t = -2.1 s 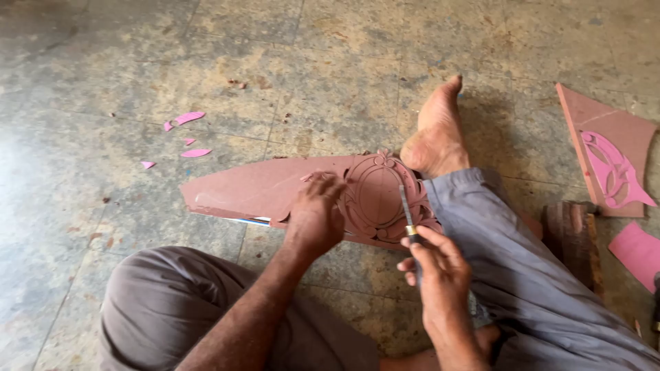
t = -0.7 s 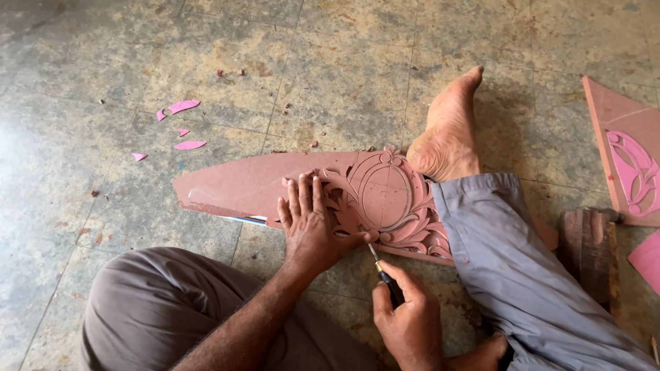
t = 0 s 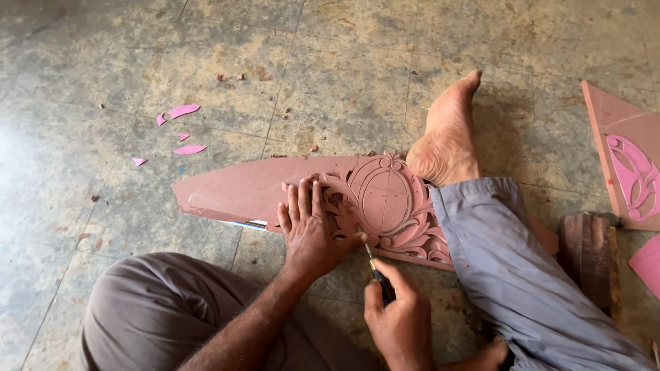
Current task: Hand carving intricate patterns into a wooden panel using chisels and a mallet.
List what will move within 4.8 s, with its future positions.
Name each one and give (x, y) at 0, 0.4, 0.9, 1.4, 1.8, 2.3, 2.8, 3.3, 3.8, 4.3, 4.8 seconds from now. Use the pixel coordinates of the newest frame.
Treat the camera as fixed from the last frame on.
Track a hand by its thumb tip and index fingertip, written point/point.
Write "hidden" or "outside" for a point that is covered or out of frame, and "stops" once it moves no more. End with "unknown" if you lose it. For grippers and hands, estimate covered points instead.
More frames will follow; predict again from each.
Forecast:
small black-handled carving chisel: (373, 265) (372, 267) (379, 256) (408, 256) (404, 255) (384, 271) (372, 259) (373, 259) (374, 265) (374, 268) (367, 263)
left hand: (366, 241)/(311, 182) (366, 245)/(312, 180) (362, 231)/(311, 181) (323, 213)/(324, 187) (351, 287)/(357, 233) (360, 240)/(299, 174) (362, 236)/(306, 175) (361, 239)/(306, 176) (361, 243)/(304, 179) (357, 243)/(303, 180) (354, 237)/(307, 178)
right hand: (376, 280)/(378, 260) (374, 283)/(377, 264) (382, 272)/(382, 254) (410, 272)/(413, 253) (407, 273)/(411, 252) (389, 288)/(387, 267) (376, 273)/(376, 255) (375, 274)/(376, 256) (377, 282)/(377, 265) (376, 282)/(374, 269) (369, 279)/(368, 263)

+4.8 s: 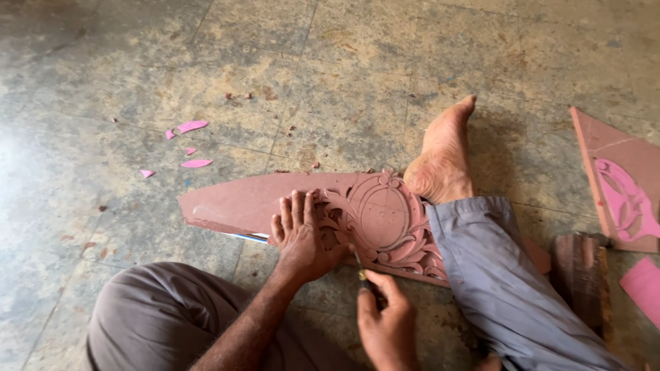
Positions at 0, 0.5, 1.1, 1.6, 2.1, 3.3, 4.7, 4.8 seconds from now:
small black-handled carving chisel: (363, 275) (354, 274) (419, 266) (400, 281) (378, 292) (365, 283) (353, 269) (350, 266)
left hand: (351, 249)/(307, 191) (346, 248)/(306, 195) (349, 277)/(353, 264) (333, 241)/(322, 217) (366, 268)/(301, 204) (360, 258)/(305, 204) (347, 251)/(305, 203) (347, 249)/(304, 203)
right hand: (365, 290)/(365, 275) (356, 287)/(361, 272) (426, 282)/(426, 265) (404, 299)/(404, 279) (382, 308)/(381, 290) (368, 297)/(370, 281) (349, 282)/(354, 267) (346, 276)/(348, 263)

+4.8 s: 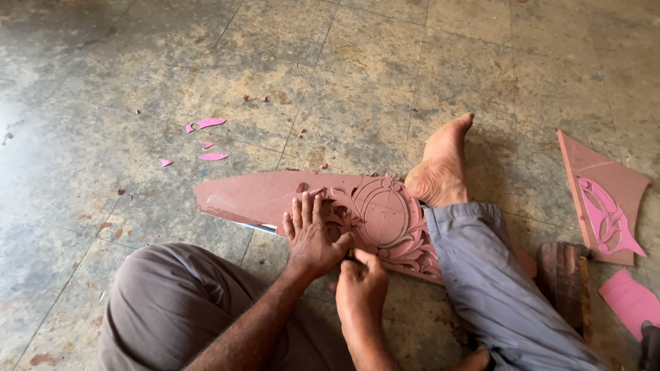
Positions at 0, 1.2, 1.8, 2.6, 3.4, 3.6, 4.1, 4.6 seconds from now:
small black-handled carving chisel: (351, 254) (388, 283) (372, 264) (377, 275) (371, 267) (378, 274) (365, 267) (400, 259)
left hand: (348, 239)/(312, 195) (361, 282)/(362, 287) (367, 256)/(372, 275) (369, 255)/(372, 272) (365, 255)/(370, 271) (368, 257)/(372, 273) (362, 256)/(367, 273) (348, 245)/(346, 244)
right hand: (347, 261)/(349, 251) (393, 300)/(391, 282) (378, 284)/(378, 264) (384, 286)/(383, 270) (375, 279)/(374, 263) (382, 291)/(377, 280) (369, 281)/(366, 266) (403, 273)/(404, 259)

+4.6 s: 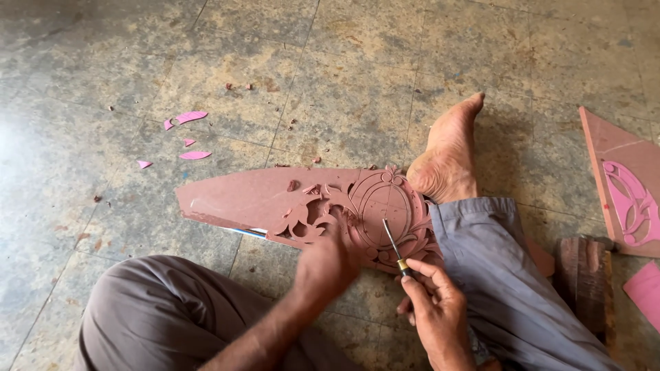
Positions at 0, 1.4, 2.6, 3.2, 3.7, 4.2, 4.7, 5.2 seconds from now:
small black-handled carving chisel: (402, 264) (414, 277) (388, 291) (384, 282) (385, 286) (380, 277) (377, 281) (393, 294)
left hand: (345, 249)/(343, 247) (352, 302)/(361, 251) (373, 265)/(373, 281) (369, 256)/(377, 278) (370, 260)/(374, 274) (369, 254)/(373, 271) (359, 254)/(369, 276) (333, 270)/(312, 206)
right hand: (406, 280)/(407, 263) (415, 293)/(418, 273) (392, 306)/(391, 286) (387, 298)/(386, 279) (389, 300)/(388, 282) (382, 294)/(382, 276) (381, 297)/(381, 281) (399, 307)/(398, 290)

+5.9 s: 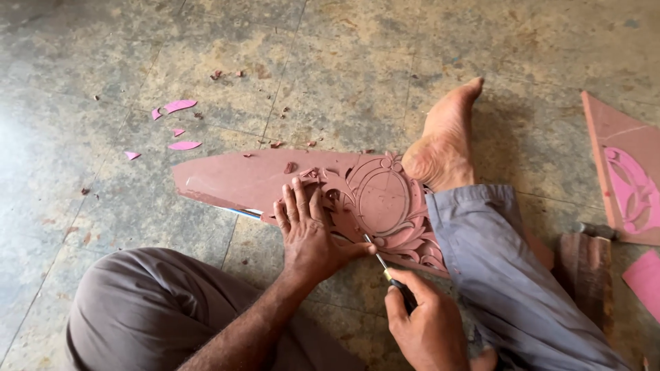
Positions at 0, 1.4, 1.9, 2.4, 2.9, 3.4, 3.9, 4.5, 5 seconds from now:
small black-handled carving chisel: (389, 275) (393, 264) (394, 268) (395, 261) (389, 263) (377, 256) (379, 261) (373, 264) (394, 250)
left hand: (375, 252)/(312, 188) (341, 202)/(311, 189) (376, 241)/(315, 186) (374, 239)/(318, 187) (368, 236)/(318, 185) (360, 229)/(319, 189) (365, 238)/(315, 190) (359, 235)/(312, 190) (352, 223)/(329, 196)
right hand: (390, 288)/(392, 266) (401, 277)/(401, 260) (401, 282)/(400, 263) (402, 273)/(399, 257) (390, 275)/(390, 258) (378, 267)/(377, 251) (382, 275)/(381, 257) (374, 275)/(375, 256) (397, 265)/(396, 250)

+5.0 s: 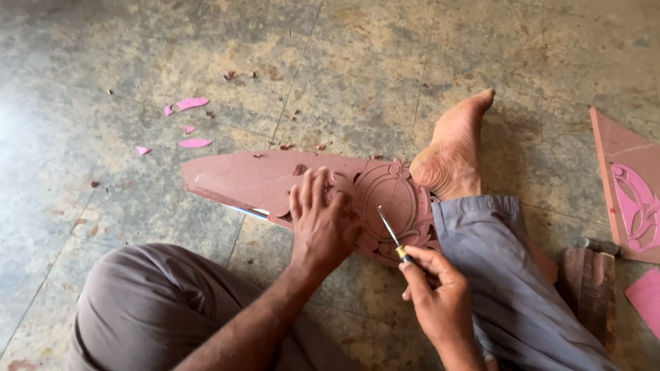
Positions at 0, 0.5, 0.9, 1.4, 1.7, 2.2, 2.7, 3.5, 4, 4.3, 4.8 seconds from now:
small black-handled carving chisel: (401, 251) (407, 255) (398, 263) (397, 266) (384, 256) (389, 267) (383, 259) (392, 242) (418, 240) (408, 255) (388, 263)
left hand: (360, 224)/(339, 195) (348, 276)/(364, 230) (343, 222)/(341, 189) (382, 240)/(320, 170) (373, 230)/(319, 174) (376, 236)/(322, 173) (370, 231)/(319, 175) (370, 220)/(319, 175) (360, 252)/(362, 227) (363, 268)/(360, 228) (378, 243)/(377, 264)
right hand: (403, 267)/(403, 252) (411, 269)/(410, 253) (404, 277)/(402, 263) (403, 280)/(402, 263) (390, 270)/(389, 254) (387, 279)/(391, 263) (387, 270)/(388, 255) (398, 256)/(392, 242) (424, 255)/(423, 237) (411, 269)/(409, 253) (390, 277)/(392, 261)

